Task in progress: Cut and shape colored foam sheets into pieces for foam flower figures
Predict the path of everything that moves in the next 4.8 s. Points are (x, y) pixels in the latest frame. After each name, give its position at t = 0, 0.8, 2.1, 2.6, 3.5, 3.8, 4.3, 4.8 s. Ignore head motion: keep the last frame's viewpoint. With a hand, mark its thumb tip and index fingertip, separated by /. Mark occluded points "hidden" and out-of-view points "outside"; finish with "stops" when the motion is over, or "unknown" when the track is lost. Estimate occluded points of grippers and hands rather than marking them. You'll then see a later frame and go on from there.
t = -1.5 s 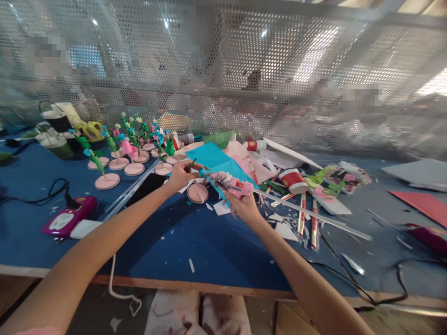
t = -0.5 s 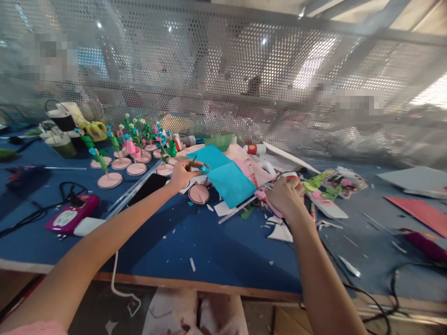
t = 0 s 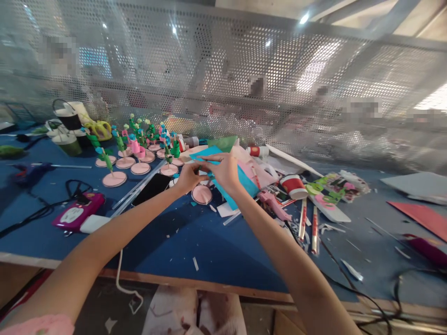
green flower stem: (204, 161) (239, 181) (216, 190) stops
left hand: (212, 178)/(208, 173) (203, 179)/(202, 172) stops
right hand: (199, 159)/(199, 159) (240, 180)/(249, 180) (216, 193)/(218, 194) (215, 192)/(220, 198) stops

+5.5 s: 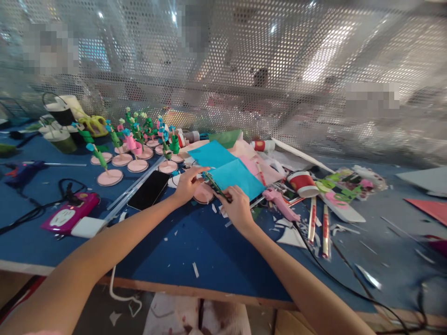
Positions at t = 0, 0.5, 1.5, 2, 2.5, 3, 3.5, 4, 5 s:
green flower stem: (217, 187) (217, 187) (227, 177) (226, 178) (224, 178) (221, 181) (220, 183) (220, 183) (226, 177)
small blue foam flower piece: (206, 175) (207, 176) (225, 164) (225, 164) (221, 165) (213, 167) (212, 170) (212, 170) (223, 161)
left hand: (205, 177)/(210, 170) (204, 178)/(209, 175) (193, 157)/(194, 159) (197, 160)/(192, 163) (197, 163)/(194, 169) (209, 181)/(220, 153) (212, 177)/(217, 168) (212, 176)/(216, 167) (209, 167)/(217, 150)
right hand: (217, 192)/(221, 199) (218, 193)/(222, 200) (223, 187)/(227, 191) (220, 188)/(222, 191) (218, 190)/(224, 194) (218, 191)/(229, 197) (218, 192)/(227, 199) (217, 193)/(228, 200) (222, 189)/(222, 193)

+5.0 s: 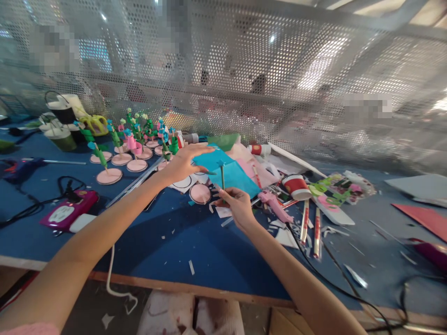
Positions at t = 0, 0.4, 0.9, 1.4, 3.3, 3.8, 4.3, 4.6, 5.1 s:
pink hot glue gun: (275, 206) (275, 206) (275, 206) (275, 206) (275, 206) (269, 199) (272, 197) (288, 183) (276, 178)
green flower stem: (223, 178) (215, 183) (214, 184) (232, 175) (203, 177) (205, 181) stops
small blue foam flower piece: (221, 163) (213, 170) (211, 171) (238, 161) (203, 163) (209, 169) (211, 168) (210, 170) (210, 172)
left hand: (207, 168)/(215, 152) (212, 174)/(220, 166) (211, 174)/(218, 168) (202, 175)/(203, 172) (208, 180)/(208, 176) (211, 184)/(211, 180) stops
right hand: (219, 189)/(219, 194) (211, 196)/(215, 200) (211, 196)/(214, 201) (225, 184)/(225, 186) (248, 177)/(256, 167) (265, 208)/(271, 204) (269, 198)/(295, 194) (281, 188)/(304, 186) (273, 186)/(284, 183)

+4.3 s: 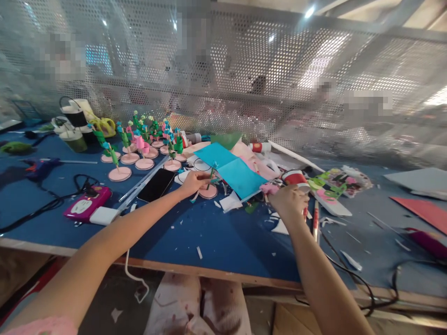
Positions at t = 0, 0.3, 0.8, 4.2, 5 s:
pink hot glue gun: (272, 191) (287, 176) (276, 173) hidden hidden
blue foam sheet: (231, 169) (231, 169) (231, 169) (235, 140) (203, 164)
green foam sheet: (226, 140) (226, 140) (226, 140) (210, 115) (223, 147)
left hand: (215, 181)/(215, 177) (214, 181)/(214, 178) (214, 180)/(214, 178) (188, 124)/(186, 123) (205, 149)/(201, 132)
right hand: (270, 192)/(294, 187) (281, 182)/(302, 179) (274, 180)/(284, 177) (238, 143)/(242, 143) (265, 122)/(236, 135)

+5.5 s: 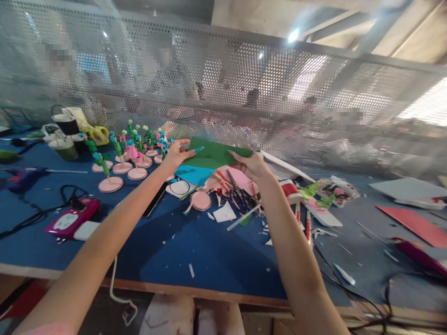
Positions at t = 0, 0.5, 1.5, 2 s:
green foam sheet: (213, 154) (198, 144) (220, 178) (198, 155)
left hand: (198, 152)/(191, 143) (190, 146)/(182, 139) (208, 174)/(206, 161) (186, 156)/(182, 142)
right hand: (228, 155)/(231, 151) (246, 154)/(246, 156) (220, 180)/(234, 180) (247, 161)/(249, 163)

